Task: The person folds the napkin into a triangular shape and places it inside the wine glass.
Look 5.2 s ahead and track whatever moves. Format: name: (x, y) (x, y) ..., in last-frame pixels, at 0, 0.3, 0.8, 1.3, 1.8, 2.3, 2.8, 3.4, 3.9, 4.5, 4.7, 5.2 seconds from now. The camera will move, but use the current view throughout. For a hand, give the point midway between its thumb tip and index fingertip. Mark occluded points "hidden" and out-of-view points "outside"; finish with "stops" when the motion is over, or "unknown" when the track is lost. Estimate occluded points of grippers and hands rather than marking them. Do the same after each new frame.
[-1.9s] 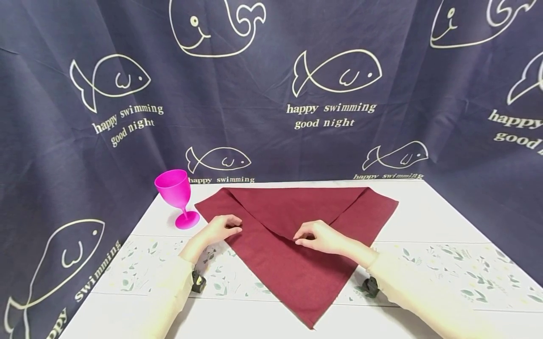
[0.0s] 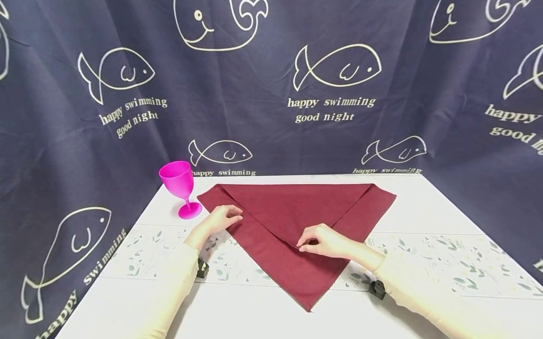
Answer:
right hand: (305, 250) (305, 252) (305, 254) (305, 255) (306, 253) (309, 250) (328, 234) (343, 229) (341, 230) (339, 224) stops

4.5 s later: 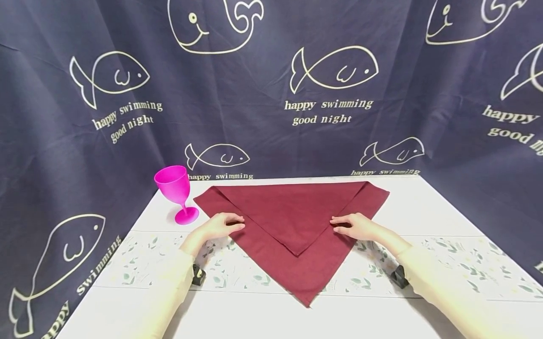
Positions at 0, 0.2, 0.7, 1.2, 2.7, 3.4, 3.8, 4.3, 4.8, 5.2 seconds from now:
burgundy cloth napkin: (294, 227) (294, 227) (293, 226) (294, 225) (292, 217) (292, 215) stops

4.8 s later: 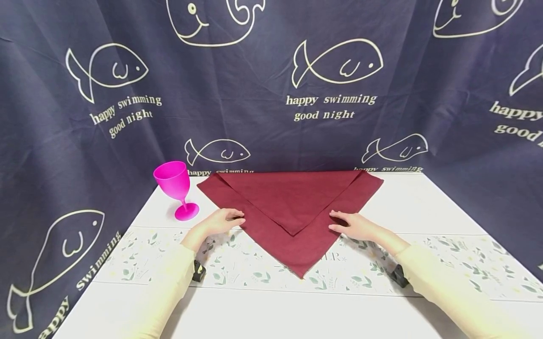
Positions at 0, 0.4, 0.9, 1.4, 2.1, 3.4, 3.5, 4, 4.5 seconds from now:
right hand: (336, 221) (336, 221) (337, 221) (333, 225) (311, 228) (301, 232) stops

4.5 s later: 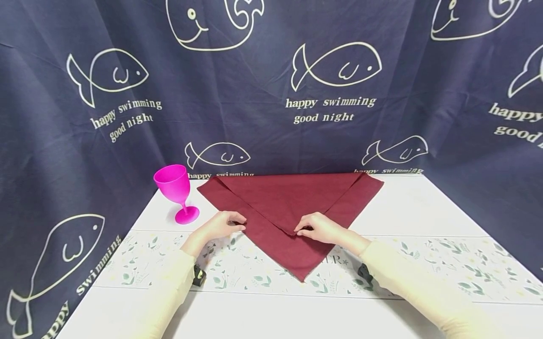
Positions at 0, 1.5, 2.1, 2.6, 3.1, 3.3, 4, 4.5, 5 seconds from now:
right hand: (301, 234) (304, 240) (303, 245) (304, 251) (305, 258) (306, 260) (307, 267) (307, 264) (307, 269)

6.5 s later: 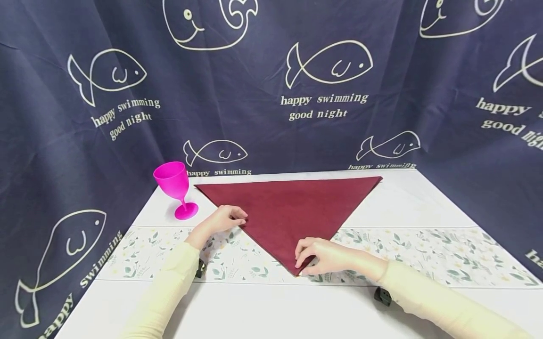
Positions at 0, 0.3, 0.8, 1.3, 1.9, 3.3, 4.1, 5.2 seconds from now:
left hand: (250, 221) (251, 221) (254, 222) (265, 223) (275, 231) (286, 252) stops
right hand: (304, 273) (305, 273) (304, 271) (305, 268) (306, 265) (306, 257) (306, 252) (309, 245)

